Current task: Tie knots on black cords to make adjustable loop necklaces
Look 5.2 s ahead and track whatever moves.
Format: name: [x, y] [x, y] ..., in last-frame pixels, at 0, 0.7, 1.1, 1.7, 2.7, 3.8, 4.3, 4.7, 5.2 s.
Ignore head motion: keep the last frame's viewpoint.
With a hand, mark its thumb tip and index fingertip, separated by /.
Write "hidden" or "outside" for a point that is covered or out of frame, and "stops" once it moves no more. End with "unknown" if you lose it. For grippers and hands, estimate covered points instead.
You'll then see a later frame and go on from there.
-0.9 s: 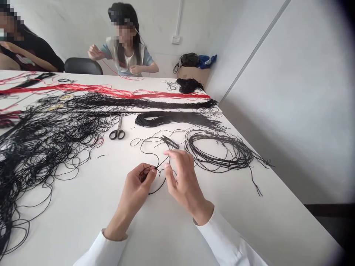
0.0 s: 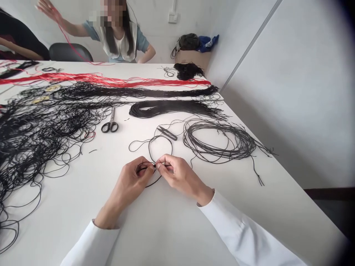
black cord loop necklace: [155, 166] [154, 166] [154, 164] [154, 163] [146, 160] [118, 156] [144, 162] [146, 162] [148, 163]
left hand: [154, 168]/[149, 173] [155, 169]/[150, 173] [156, 165]/[151, 170] [156, 164]/[150, 172] [146, 157]/[144, 162] [122, 152]/[121, 154] [147, 158]/[149, 164] [148, 158]/[153, 164] [154, 161]/[154, 166]
right hand: [157, 166]/[158, 171] [155, 167]/[156, 170] [157, 164]/[155, 167] [155, 165]/[156, 167] [147, 164]/[146, 162] [176, 144]/[175, 151] [139, 142]/[141, 148] [139, 138]/[142, 143] [143, 137]/[145, 142]

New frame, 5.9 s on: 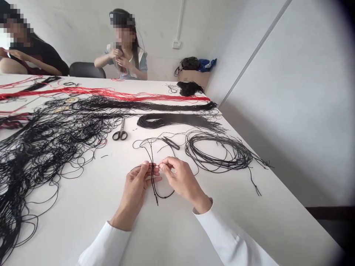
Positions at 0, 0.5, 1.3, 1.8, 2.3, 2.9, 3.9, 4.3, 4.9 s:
black cord loop necklace: [153, 166] [152, 168] [153, 175] [154, 167] [152, 165] [156, 167] [154, 168] [158, 171] [158, 170]
left hand: [153, 160]/[156, 166] [158, 163]/[157, 169] [159, 167]/[159, 176] [156, 164]/[158, 171] [154, 163]/[155, 168] [155, 164]/[153, 164] [155, 163]/[157, 171] [160, 167]/[160, 180] [163, 168]/[158, 166]
right hand: [161, 165]/[160, 171] [161, 165]/[160, 171] [133, 151]/[121, 130] [164, 158]/[165, 152] [157, 154]/[153, 157] [160, 163]/[157, 166] [161, 164]/[153, 163] [160, 167]/[153, 169] [161, 169]/[159, 172]

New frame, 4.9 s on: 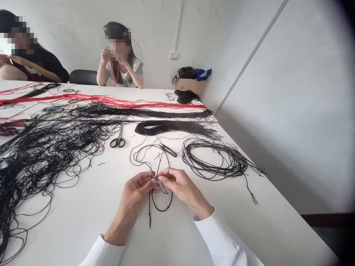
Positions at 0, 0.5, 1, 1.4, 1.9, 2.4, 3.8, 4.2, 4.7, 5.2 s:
black cord loop necklace: [155, 178] [155, 178] [149, 175] [145, 172] [152, 170] [155, 173] [107, 165] [111, 170] [108, 176] [110, 175]
black thread snips: [168, 150] [168, 150] [168, 150] [168, 150] [168, 150] [168, 150] [179, 167] [191, 189] [189, 188] [194, 189]
left hand: [160, 177]/[156, 175] [156, 174]/[153, 175] [151, 173]/[147, 175] [146, 170]/[146, 171] [117, 165]/[112, 161] [155, 170]/[161, 176] [106, 149]/[103, 153] [111, 162]/[110, 164] [110, 170]/[110, 170] [110, 172]/[111, 173]
right hand: [158, 177]/[157, 180] [156, 178]/[158, 178] [159, 171]/[159, 173] [159, 175]/[159, 179] [166, 168]/[167, 174] [165, 164]/[162, 171] [187, 174]/[184, 179] [204, 194]/[201, 196] [192, 184]/[189, 188] [193, 142]/[187, 136]

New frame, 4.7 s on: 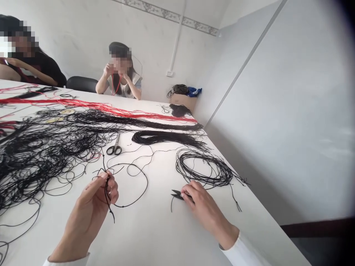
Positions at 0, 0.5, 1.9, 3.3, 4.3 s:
black cord loop necklace: [110, 181] [111, 180] [142, 197] [147, 194] [145, 194]
left hand: [112, 175]/[111, 176] [112, 177]/[112, 178] [157, 204]/[156, 213] [152, 202]/[152, 208] [154, 205]/[152, 211]
right hand: [185, 193]/[182, 197] [187, 153]/[182, 147] [189, 20]/[189, 16] [130, 163]/[130, 158] [119, 184]/[124, 178]

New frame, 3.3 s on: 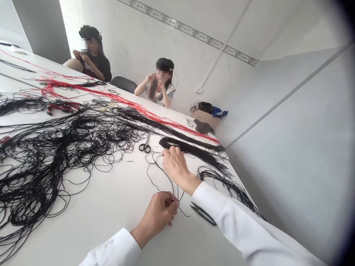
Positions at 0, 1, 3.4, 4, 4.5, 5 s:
black cord loop necklace: [173, 195] [171, 194] [176, 206] [179, 198] [177, 192] [170, 185]
left hand: [178, 204]/[177, 210] [177, 208]/[175, 212] [178, 210]/[175, 211] [181, 204]/[176, 210] [183, 193]/[177, 200] [172, 184]/[172, 188]
right hand: [161, 162]/[160, 157] [151, 178]/[155, 174] [151, 178]/[150, 172] [127, 112]/[126, 122] unknown

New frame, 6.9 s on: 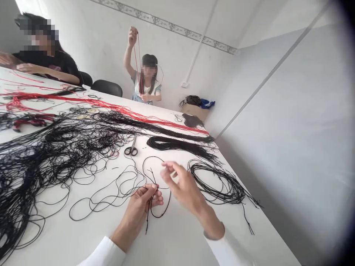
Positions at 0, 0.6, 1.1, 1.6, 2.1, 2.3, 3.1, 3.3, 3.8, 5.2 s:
black cord loop necklace: [156, 186] [164, 190] [166, 191] [169, 193] [168, 193] [164, 193] [167, 192] [168, 191] [168, 191] [164, 189]
left hand: [159, 183]/[159, 189] [162, 181]/[163, 188] [169, 188]/[166, 195] [172, 192]/[168, 198] [170, 188]/[165, 197] [166, 186]/[160, 194] [172, 192]/[167, 199] [173, 192]/[168, 199] [172, 190]/[167, 196] [168, 185]/[163, 191]
right hand: [161, 168]/[159, 164] [171, 190]/[167, 195] [170, 189]/[168, 196] [171, 187]/[168, 194] [172, 189]/[169, 195] [170, 190]/[167, 197] [169, 188]/[166, 194] [170, 188]/[167, 194] [170, 188]/[166, 193] [178, 186]/[173, 191]

